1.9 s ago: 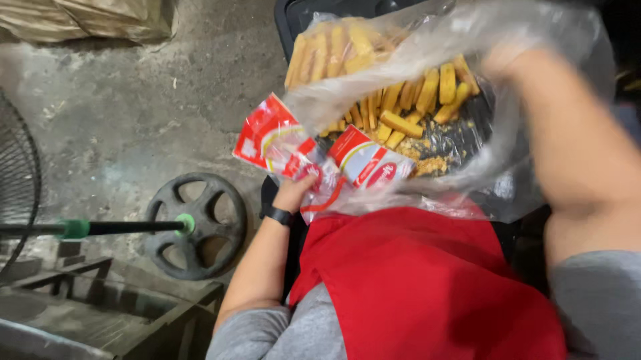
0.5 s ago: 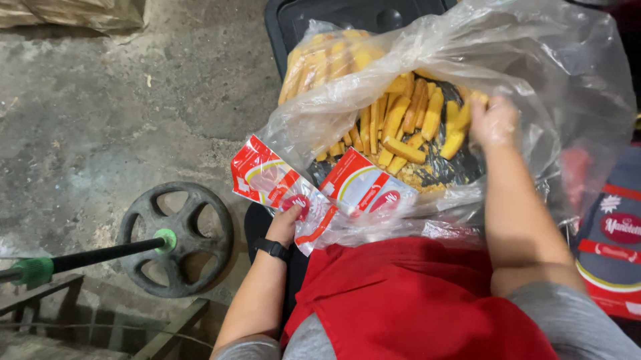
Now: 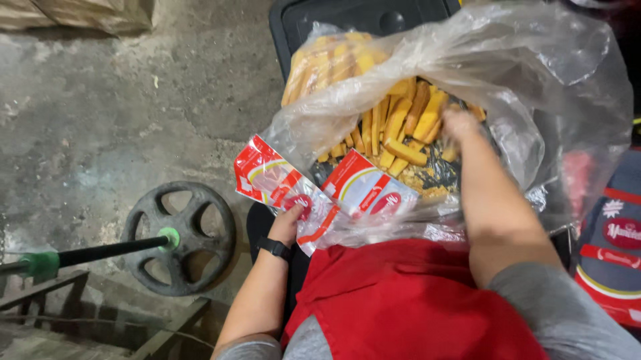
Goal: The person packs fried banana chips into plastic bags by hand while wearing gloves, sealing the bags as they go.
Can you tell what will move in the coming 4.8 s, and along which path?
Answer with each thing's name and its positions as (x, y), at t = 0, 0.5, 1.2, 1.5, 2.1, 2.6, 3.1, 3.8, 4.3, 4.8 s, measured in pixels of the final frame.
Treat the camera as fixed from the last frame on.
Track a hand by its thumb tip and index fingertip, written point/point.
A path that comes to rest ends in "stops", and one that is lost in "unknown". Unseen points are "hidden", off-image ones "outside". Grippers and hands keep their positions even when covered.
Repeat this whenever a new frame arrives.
red and clear Manolette pouch: (285, 190) (287, 189) (289, 190) (289, 187) (290, 184) (289, 181) (287, 185) (294, 177) (300, 180) (313, 183)
bunch of fried banana strips: hidden (437, 106) (442, 145) (440, 161) (454, 176) (447, 164) (439, 162) (413, 199) (405, 214) (400, 218)
left hand: (300, 205)/(304, 195) (301, 205)/(306, 193) (304, 203)/(309, 191) (306, 201)/(310, 189) (304, 199)/(309, 189) (304, 195)/(309, 185) (301, 195)/(305, 185) (317, 161)/(335, 142) (343, 181)/(335, 160) (373, 205)/(368, 186)
right hand: (443, 106)/(450, 114) (419, 119)/(444, 114) (455, 166)/(458, 142) (438, 188)/(453, 158) (405, 166)/(414, 143) (465, 158)/(471, 150) (436, 186)/(465, 152) (417, 235)/(437, 184) (414, 246)/(426, 197) (406, 239)/(425, 202)

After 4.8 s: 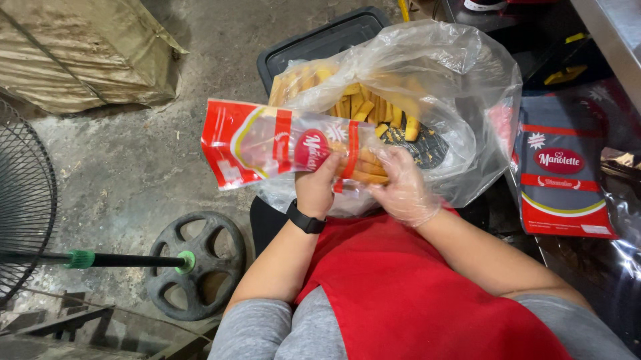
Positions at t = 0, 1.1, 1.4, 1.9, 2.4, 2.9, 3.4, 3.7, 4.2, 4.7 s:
red and clear Manolette pouch: (288, 144) (324, 137) (323, 134) (317, 135) (322, 138) (261, 159) (281, 188) stops
bunch of fried banana strips: (359, 164) (352, 163) (327, 152) (303, 137) (298, 134) (242, 153) (269, 176) stops
left hand: (337, 157)/(332, 144) (318, 146)/(328, 131) (337, 153)/(341, 141) (339, 167)/(339, 145) (315, 155)/(323, 134) (256, 166)/(266, 152) (274, 193)/(284, 182) stops
right hand: (368, 184)/(374, 146) (371, 189)/(364, 154) (363, 192)/(359, 156) (370, 191)/(361, 164) (368, 210)/(353, 177) (382, 180)/(385, 149) (430, 126)/(435, 119) (451, 107)/(456, 89) (421, 119)/(433, 111) (420, 135)/(428, 116)

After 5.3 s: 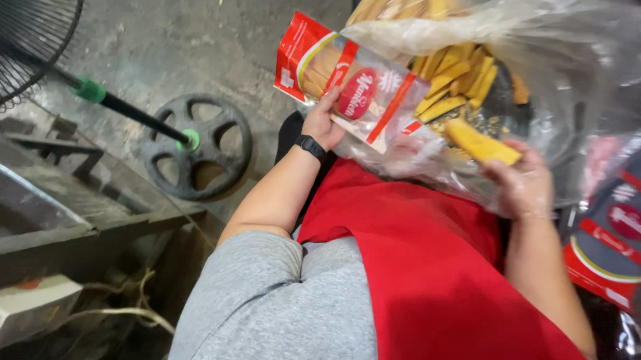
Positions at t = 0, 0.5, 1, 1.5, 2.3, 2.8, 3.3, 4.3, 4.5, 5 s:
red and clear Manolette pouch: (349, 82) (392, 75) (422, 100) (421, 95) (437, 111) (449, 121) (471, 148) (435, 177) (438, 168) (408, 167)
bunch of fried banana strips: (322, 72) (356, 70) (396, 92) (393, 88) (415, 106) (423, 115) hidden hidden hidden hidden
few yellow banana strips: (482, 144) (492, 150) (486, 155) (492, 151) (480, 114) (483, 106) hidden hidden hidden hidden
left hand: (336, 90)/(348, 80) (374, 86)/(393, 74) (405, 129)/(412, 94) (405, 124)/(410, 92) (426, 143)/(431, 115) (435, 153)/(440, 122) (404, 127)/(358, 78) (420, 187)/(424, 168) (414, 179)/(417, 157) (401, 153)/(393, 155)
right hand: (492, 164)/(506, 142) (492, 178)/(524, 168) (507, 165)/(484, 156) (517, 162)/(493, 149) (509, 200)/(501, 141) (495, 196)/(500, 155) (503, 164)/(512, 164) (467, 181)/(469, 176) (467, 185)/(485, 164) (441, 196)/(442, 187)

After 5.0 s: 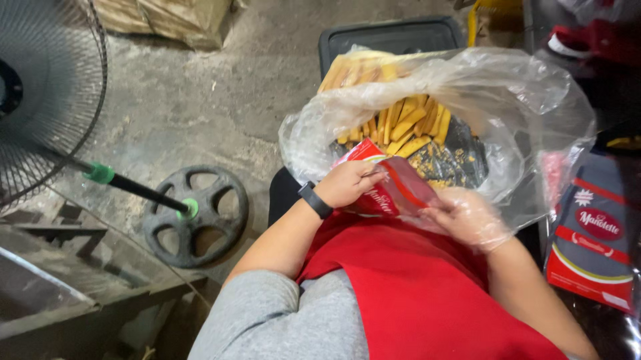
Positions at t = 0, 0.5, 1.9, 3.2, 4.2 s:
red and clear Manolette pouch: (393, 190) (386, 193) (396, 201) (391, 193) outside
left hand: (384, 178)/(378, 181) (381, 173)/(381, 175) (395, 193)/(395, 187) (377, 169)/(378, 166) (378, 146)/(380, 127)
right hand: (427, 213)/(427, 205) (417, 215)/(412, 205) (411, 210)/(408, 197) (401, 201)/(406, 204) outside

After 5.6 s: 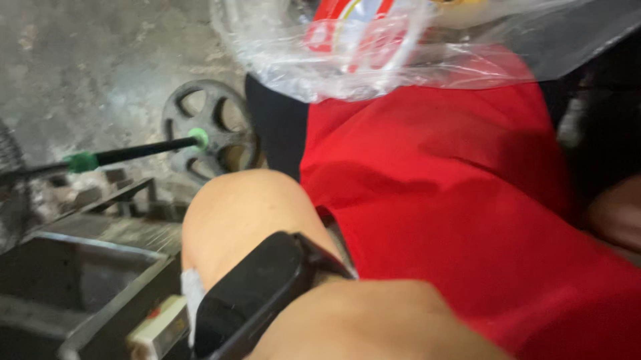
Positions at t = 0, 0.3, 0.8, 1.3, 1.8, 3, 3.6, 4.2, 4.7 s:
red and clear Manolette pouch: (363, 22) (363, 22) (363, 22) (377, 66) (375, 57) (405, 19) (377, 11) (440, 32) (458, 13)
right hand: (419, 48)/(429, 51) (426, 39)/(437, 42) (436, 117)/(445, 102) (435, 77)/(441, 64) (438, 43)/(425, 41) (435, 54)/(458, 5) (411, 79)/(420, 43) (525, 22)/(493, 18) outside

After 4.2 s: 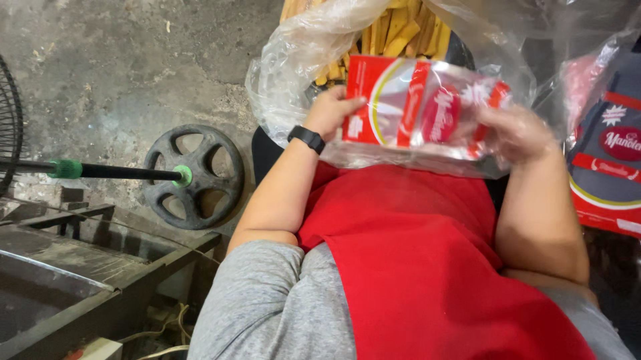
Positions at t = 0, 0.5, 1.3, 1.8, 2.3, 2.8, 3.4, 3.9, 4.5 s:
red and clear Manolette pouch: (423, 106) (435, 99) (410, 103) (409, 98) (397, 48) (303, 69) (287, 98) (284, 84) (284, 92)
left hand: (364, 97)/(364, 94) (370, 94)/(353, 102) (340, 89)/(342, 95) (335, 95)/(342, 98) (308, 76)/(322, 68) (321, 107)/(326, 96) (284, 130)/(304, 133) (277, 125)/(298, 116) (278, 123)/(298, 116)
right hand: (477, 109)/(456, 106) (494, 98)/(494, 102) (484, 90)/(465, 87) (489, 88)/(470, 87) (485, 74)/(456, 69) (405, 124)/(402, 122) (462, 50)/(472, 36) (448, 68)/(461, 54) (438, 78)/(453, 75)

